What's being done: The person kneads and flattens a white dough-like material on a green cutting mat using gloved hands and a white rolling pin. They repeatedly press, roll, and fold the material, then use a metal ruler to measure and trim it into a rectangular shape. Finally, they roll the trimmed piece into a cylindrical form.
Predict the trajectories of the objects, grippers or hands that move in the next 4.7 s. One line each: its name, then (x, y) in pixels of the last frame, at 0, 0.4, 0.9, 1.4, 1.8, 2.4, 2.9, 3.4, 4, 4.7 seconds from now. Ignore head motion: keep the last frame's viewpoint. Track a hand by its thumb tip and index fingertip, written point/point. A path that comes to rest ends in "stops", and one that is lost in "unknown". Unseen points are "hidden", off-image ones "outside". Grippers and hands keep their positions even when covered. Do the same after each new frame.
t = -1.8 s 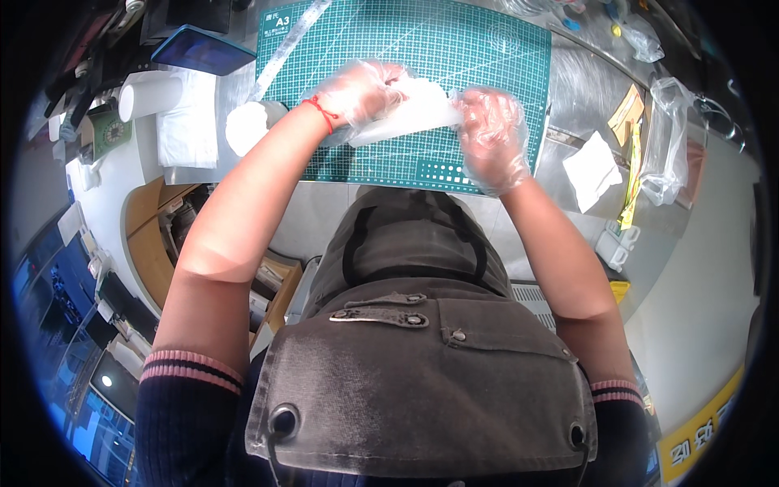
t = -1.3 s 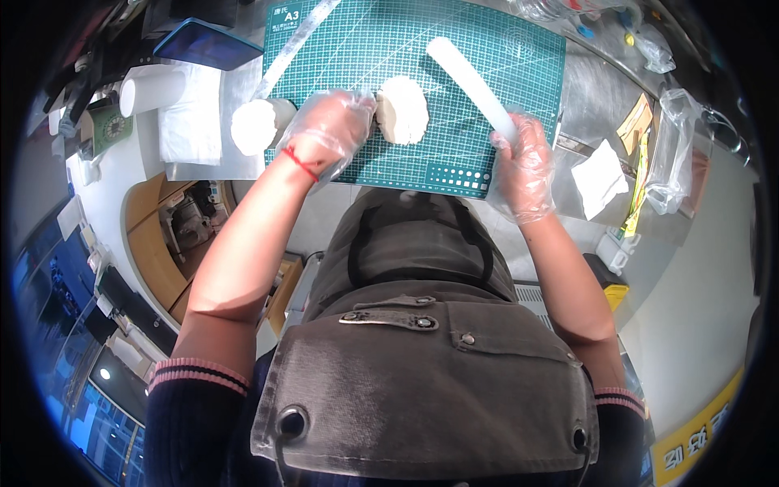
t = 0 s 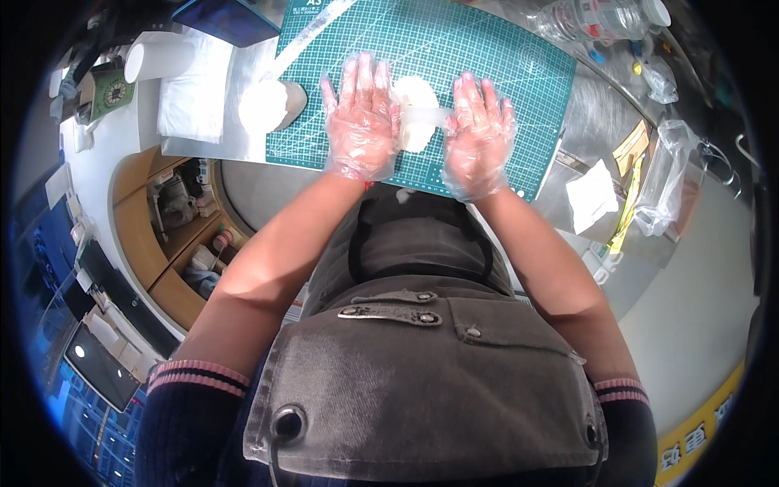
white dough piece: (416, 112) (415, 114) (410, 116) (417, 116) (418, 118) (419, 105) (432, 124) (452, 117) (432, 109) (431, 107)
white rolling pin: (420, 117) (420, 129) (409, 87) (519, 108) (525, 118) (525, 128) (521, 126) (522, 124) (432, 109) (432, 113)
left hand: (393, 107)/(383, 62) (395, 126)/(385, 85) (357, 122)/(347, 95) (406, 101)/(402, 73) (412, 113)/(410, 92) (408, 78)/(405, 72) (479, 136)/(494, 92) (470, 84)/(463, 45) (412, 86)/(405, 47) (410, 85)/(391, 41)
right hand: (450, 118)/(457, 84) (456, 138)/(452, 110) (455, 113)/(447, 101) (523, 149)/(522, 142) (527, 161)/(526, 155) (527, 170)/(527, 161) (525, 171)/(525, 161) (525, 164)/(526, 153) (460, 114)/(462, 86) (457, 94)/(472, 53)

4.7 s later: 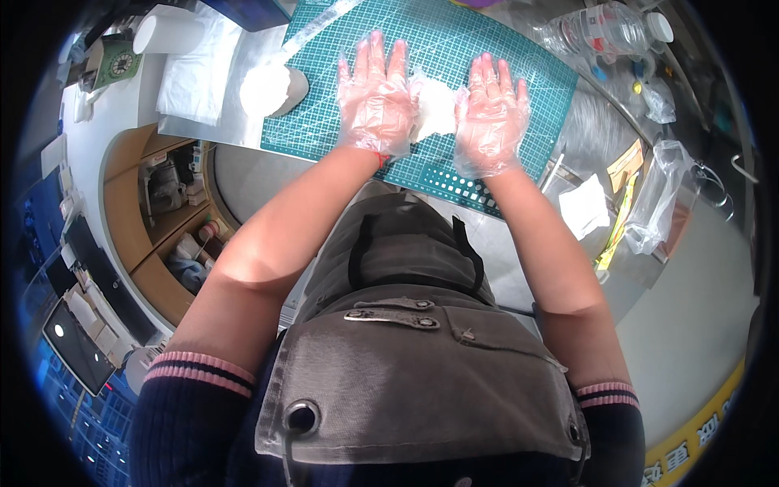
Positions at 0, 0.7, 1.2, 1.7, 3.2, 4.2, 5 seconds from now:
white rolling pin: (432, 113) (435, 121) (432, 83) (437, 126) (443, 150) (435, 117) (426, 65)
left hand: (413, 84)/(399, 39) (411, 114)/(391, 69) (409, 59)/(378, 19) (418, 121)/(389, 72) (432, 191)/(408, 136) (420, 106)/(387, 61) (399, 8)/outside
right hand: (459, 98)/(477, 59) (457, 118)/(475, 81) (453, 54)/(479, 19) (461, 119)/(478, 78) (459, 172)/(479, 124) (448, 100)/(472, 58) outside

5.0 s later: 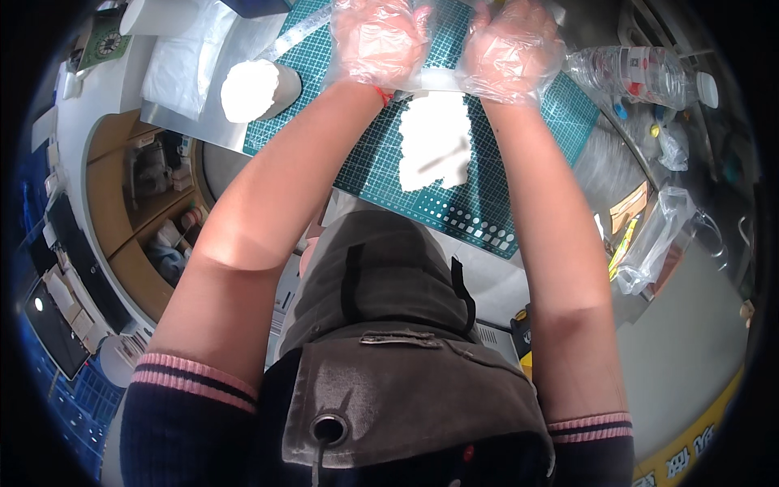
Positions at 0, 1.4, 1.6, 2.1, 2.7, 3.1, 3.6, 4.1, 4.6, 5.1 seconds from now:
white dough piece: (435, 136) (449, 124) (450, 123) (437, 122) (434, 124) (434, 127) (438, 135) (440, 140) (441, 132) (441, 121)
white rolling pin: (438, 79) (428, 64) (430, 43) (433, 39) (437, 58) (436, 61) (439, 89) (445, 102) (447, 83) (438, 19)
left hand: (417, 10)/outside (426, 183)/(446, 137) (429, 141)/(439, 93) (382, 60)/(391, 19) (413, 28)/outside (426, 36)/outside (424, 106)/(408, 46) (423, 143)/(416, 84) (412, 107)/(417, 46) (380, 109)/(391, 85)
right hand: outside (464, 63)/(468, 37) (465, 49)/(466, 30) (473, 70)/(476, 45) (459, 37)/outside (451, 41)/outside (449, 100)/(469, 46) (478, 126)/(485, 76) (479, 93)/(480, 50) (476, 31)/(485, 42)

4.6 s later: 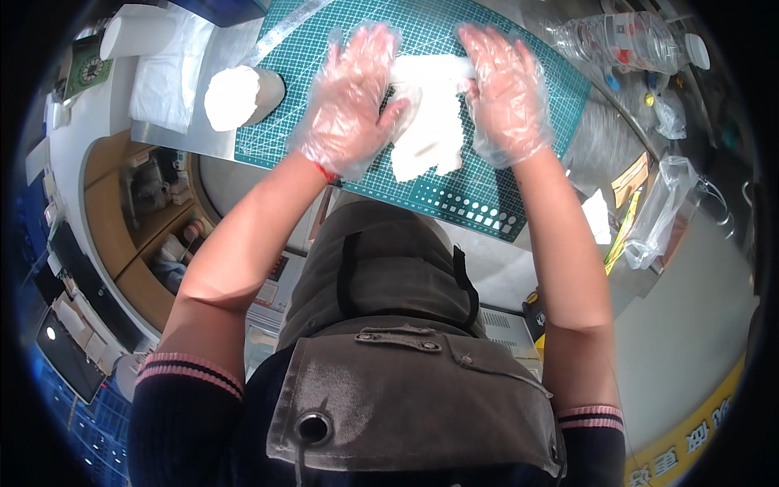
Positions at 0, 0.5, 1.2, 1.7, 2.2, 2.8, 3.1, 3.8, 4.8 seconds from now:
white dough piece: (430, 118) (428, 107) (433, 125) (447, 142) (446, 162) (426, 134) (464, 153) (440, 121) (440, 122)
white rolling pin: (431, 68) (415, 5) (542, 145) (533, 169) (525, 178) (540, 224) (541, 230) (448, 101) (423, 149)
left hand: (398, 96)/(396, 34) (364, 101)/(372, 75) (414, 90)/(414, 77) (433, 173)/(446, 151) (473, 131)/(473, 64) (414, 118)/(409, 99) (449, 138)/(441, 122) (444, 56)/(450, 26) (402, 141)/(403, 84)
right hand: (465, 76)/(461, 32) (455, 13)/(465, 24) (545, 177)/(517, 175) (537, 202)/(509, 201) (534, 222)/(506, 213) (542, 270)/(535, 265) (540, 275)/(543, 262) (473, 117)/(484, 104) (438, 169)/(492, 139)

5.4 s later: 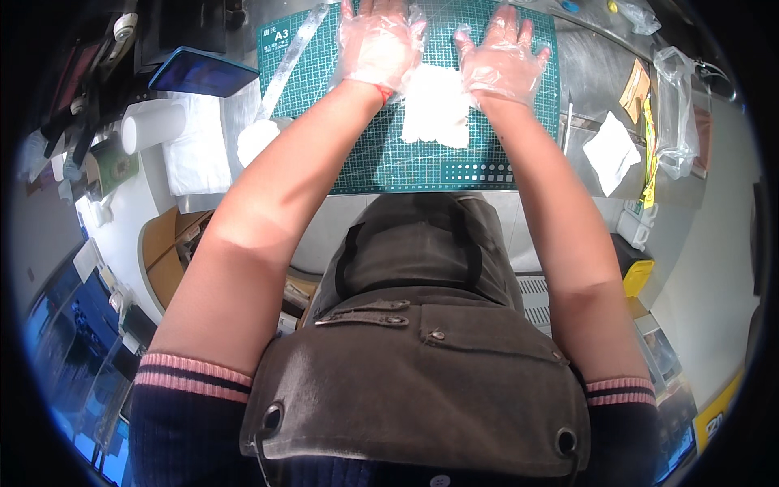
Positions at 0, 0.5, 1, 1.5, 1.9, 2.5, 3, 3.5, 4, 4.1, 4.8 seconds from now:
white rolling pin: (439, 58) (436, 112) (435, 134) (437, 75) (440, 80) (431, 120) (428, 146) (434, 105) (429, 101) stops
left hand: (407, 20)/outside (416, 100)/(398, 49) (416, 152)/(397, 92) (412, 21)/outside (412, 21)/outside (409, 107)/(395, 55) (404, 181)/(394, 130) (415, 85)/(390, 36) (406, 80)/(378, 35) (405, 105)/(376, 57) (400, 86)/(380, 40)
right hand: (464, 30)/(507, 4) (453, 103)/(494, 61) (455, 151)/(478, 107) (463, 33)/(510, 9) (471, 28)/(512, 3) (448, 110)/(478, 69) (442, 181)/(466, 136) (457, 83)/(482, 39) (450, 80)/(488, 37) (449, 105)/(483, 61) (450, 95)/(473, 44)

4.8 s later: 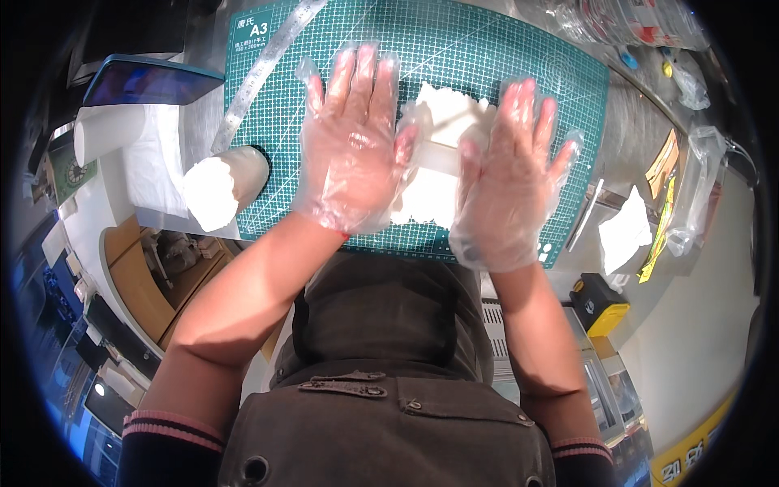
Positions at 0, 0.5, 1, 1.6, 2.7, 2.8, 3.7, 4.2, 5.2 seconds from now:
white dough piece: (438, 155) (442, 160) (442, 158) (440, 169) (467, 150) (477, 151) (454, 162) (450, 157) (445, 153)
white rolling pin: (436, 158) (458, 99) (456, 101) (446, 126) (562, 81) (567, 83) (489, 97) (476, 92) (455, 90)
left hand: (405, 123)/(390, 56) (428, 0)/outside (400, 14)/outside (384, 78)/(379, 34) (453, 204)/(470, 130) (478, 186)/(481, 100) (425, 65)/(429, 24) (449, 16)/outside (407, 105)/(408, 60)
right hand: (466, 145)/(514, 86) (512, 34)/(565, 7) (512, 39)/(553, 26) (514, 89)/(547, 68) (585, 71)/(542, 98) (597, 95)/(554, 115) (524, 141)/(537, 122) (533, 79)/(541, 48) (504, 109)/(509, 71)

